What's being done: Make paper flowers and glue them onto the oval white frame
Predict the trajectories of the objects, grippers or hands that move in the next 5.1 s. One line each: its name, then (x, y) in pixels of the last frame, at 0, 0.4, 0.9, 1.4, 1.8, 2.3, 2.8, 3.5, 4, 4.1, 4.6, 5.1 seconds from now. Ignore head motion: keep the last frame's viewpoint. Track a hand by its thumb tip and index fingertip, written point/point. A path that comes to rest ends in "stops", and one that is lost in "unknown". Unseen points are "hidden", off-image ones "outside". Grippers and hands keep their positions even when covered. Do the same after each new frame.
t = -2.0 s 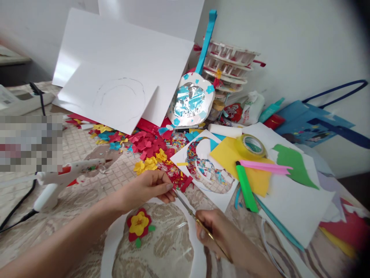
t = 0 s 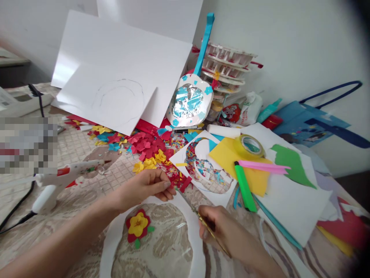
gold-handled scissors: (201, 216) (209, 191) (213, 190) (213, 192) (215, 190) stops
small red paper piece: (172, 188) (166, 172) (168, 184) (174, 195) (175, 198) (179, 200) stops
left hand: (175, 184)/(169, 189) (168, 173)/(162, 177) (172, 184)/(163, 188) (176, 193)/(168, 197) (178, 198)/(172, 201) (166, 175)/(162, 178) (151, 161)/(151, 161) (153, 164)/(153, 165) (161, 176)/(164, 177) (163, 180)/(167, 181) (166, 179)/(165, 183) (169, 177)/(165, 182)
right hand: (197, 229)/(210, 233) (211, 198)/(217, 202) (217, 195)/(223, 198) (216, 192)/(217, 196) (180, 198)/(177, 197) (183, 199)/(181, 202) (185, 197)/(181, 198) (174, 185)/(171, 187) (175, 182)/(173, 185) (175, 182)/(172, 185) (175, 176)/(170, 179) (170, 175)/(170, 180)

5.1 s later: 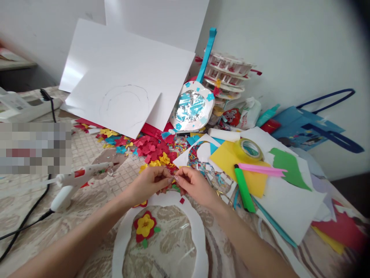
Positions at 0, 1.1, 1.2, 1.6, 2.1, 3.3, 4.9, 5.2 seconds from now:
gold-handled scissors: (217, 191) (214, 192) (214, 192) (218, 191) (213, 181) (201, 187) (205, 198) (208, 193)
small yellow paper piece: (174, 181) (173, 175) (173, 175) (174, 172) (183, 173) (188, 194) (180, 180) (181, 180)
left hand: (175, 179)/(171, 184) (176, 175)/(170, 180) (175, 174)/(170, 179) (176, 172)/(171, 177) (184, 171)/(180, 177) (189, 192)/(185, 198) (183, 178)/(176, 182) (183, 178)/(177, 182)
right hand: (176, 177)/(176, 181) (221, 201)/(220, 197) (222, 202)/(219, 197) (224, 200)/(224, 191) (204, 186)/(207, 190) (191, 190)/(191, 195) (207, 199)/(198, 208) (205, 193)/(200, 204)

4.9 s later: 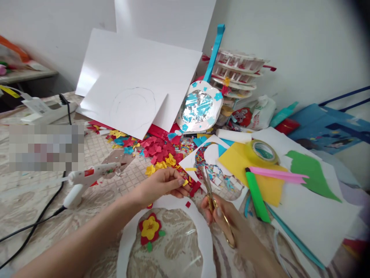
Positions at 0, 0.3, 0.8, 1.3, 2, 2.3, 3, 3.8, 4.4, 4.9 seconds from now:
gold-handled scissors: (212, 203) (216, 198) (216, 192) (227, 187) (217, 205) (208, 209) (207, 210) (209, 213) stops
small yellow paper piece: (186, 182) (186, 183) (193, 198) (183, 178) (183, 178) (184, 180) (182, 178) (184, 184) stops
left hand: (188, 181)/(182, 184) (188, 181)/(182, 185) (195, 195)/(189, 198) (187, 177)/(181, 182) (185, 177)/(181, 182) (186, 178)/(182, 182) (186, 176)/(180, 180) (187, 183)/(180, 185) stops
right hand: (215, 205)/(205, 213) (213, 198)/(207, 209) (196, 202)/(202, 200) (221, 191)/(215, 195) (221, 212)/(212, 219) (211, 221)/(209, 230) (207, 216)/(207, 230) (216, 227)/(216, 235) (204, 226)/(215, 233) (202, 227)/(214, 234)

